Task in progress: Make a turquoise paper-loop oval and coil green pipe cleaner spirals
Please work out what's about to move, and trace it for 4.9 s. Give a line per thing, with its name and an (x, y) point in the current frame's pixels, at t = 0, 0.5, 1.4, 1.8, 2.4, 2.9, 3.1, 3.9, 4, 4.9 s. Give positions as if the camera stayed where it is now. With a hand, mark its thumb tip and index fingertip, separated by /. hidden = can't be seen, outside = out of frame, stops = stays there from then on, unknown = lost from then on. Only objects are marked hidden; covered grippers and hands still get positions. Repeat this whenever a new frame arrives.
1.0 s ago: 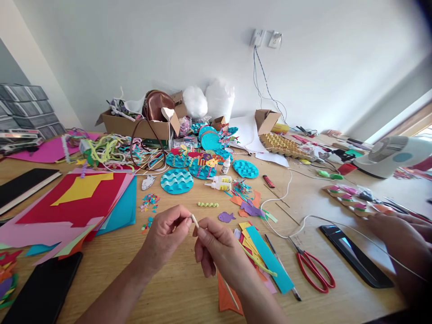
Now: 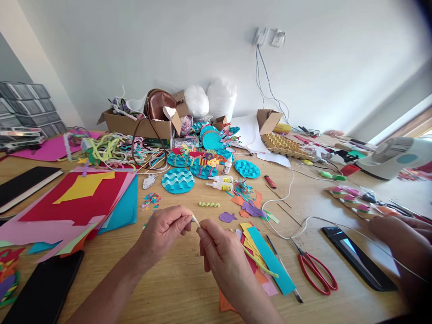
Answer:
right hand: (198, 229)/(200, 248) (198, 229)/(201, 249) (196, 227)/(198, 247) (195, 227)/(192, 240) (196, 229)/(199, 249) (194, 228)/(194, 245) (194, 227)/(194, 244) (195, 227)/(193, 242) (195, 228)/(196, 247) (195, 230)/(195, 249)

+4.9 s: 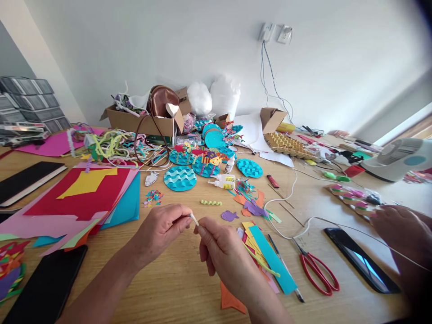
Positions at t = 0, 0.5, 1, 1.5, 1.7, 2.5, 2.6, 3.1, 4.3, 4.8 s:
thin wooden stick: (196, 221) (198, 220) (197, 220) (197, 219) (196, 220) (203, 209) (203, 204) (199, 186) (194, 182) (193, 182)
left hand: (191, 218)/(192, 224) (192, 219)/(194, 226) (191, 216)/(192, 229) (192, 217)/(192, 230) (190, 216)/(192, 228) (198, 205)/(198, 216) (198, 201)/(199, 211) (195, 184)/(195, 193) (188, 179)/(193, 188) (188, 179)/(190, 190)
right hand: (198, 228)/(199, 246) (199, 227)/(195, 241) (198, 226)/(196, 245) (198, 225)/(196, 243) (197, 228)/(197, 246) (204, 214)/(201, 231) (205, 209)/(205, 228) (201, 191)/(197, 202) (198, 187)/(199, 202) (198, 189)/(198, 202)

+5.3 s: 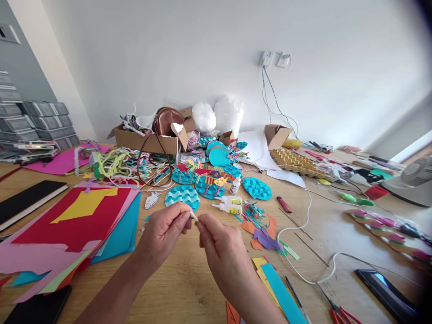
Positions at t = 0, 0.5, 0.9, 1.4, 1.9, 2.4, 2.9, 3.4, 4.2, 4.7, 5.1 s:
right hand: (200, 225)/(200, 244) (199, 221)/(198, 242) (199, 224)/(197, 240) (198, 222)/(197, 244) (199, 221)/(199, 240) (198, 223)/(199, 246) (199, 223)/(196, 243) (201, 222)/(200, 238) (196, 223)/(191, 238) (199, 221)/(198, 241) (197, 223)/(195, 245)

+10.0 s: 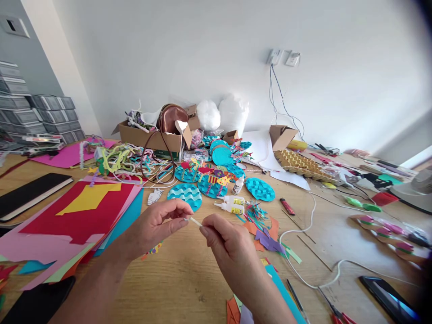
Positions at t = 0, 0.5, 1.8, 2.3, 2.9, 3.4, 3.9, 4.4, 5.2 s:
thin wooden stick: (196, 222) (197, 220) (197, 224) (195, 226) (200, 222) (199, 225) (200, 223) (198, 228) (217, 213)
left hand: (187, 218)/(191, 218) (190, 216)/(193, 221) (189, 219)/(192, 228) (187, 222)/(188, 232) (189, 216)/(197, 229) (191, 221)/(190, 234) (194, 222)/(193, 231) (189, 223)/(187, 234) (186, 208)/(189, 211)
right hand: (203, 226)/(202, 241) (203, 224)/(202, 237) (205, 227)/(204, 241) (204, 229)/(202, 240) (206, 223)/(209, 241) (208, 225)/(205, 236) (208, 225)/(205, 235) (206, 228)/(204, 239) (218, 217)/(219, 227)

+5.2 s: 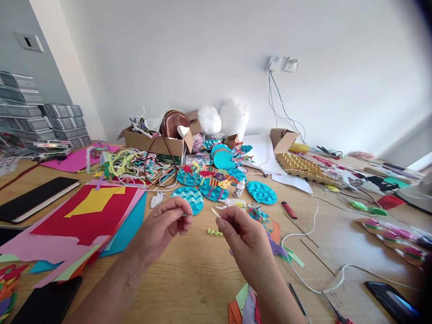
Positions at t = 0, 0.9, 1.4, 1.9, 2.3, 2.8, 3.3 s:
thin wooden stick: (217, 214) (228, 222) (233, 224) (238, 226) (218, 250) (234, 233) (315, 233)
left hand: (187, 210)/(190, 212) (85, 217)/(78, 250) outside (45, 244)/(41, 243) (216, 240)/(214, 258) (242, 229)/(242, 238) (250, 305)/(253, 310)
right hand: (218, 218)/(219, 228) (229, 232)/(229, 236) unknown

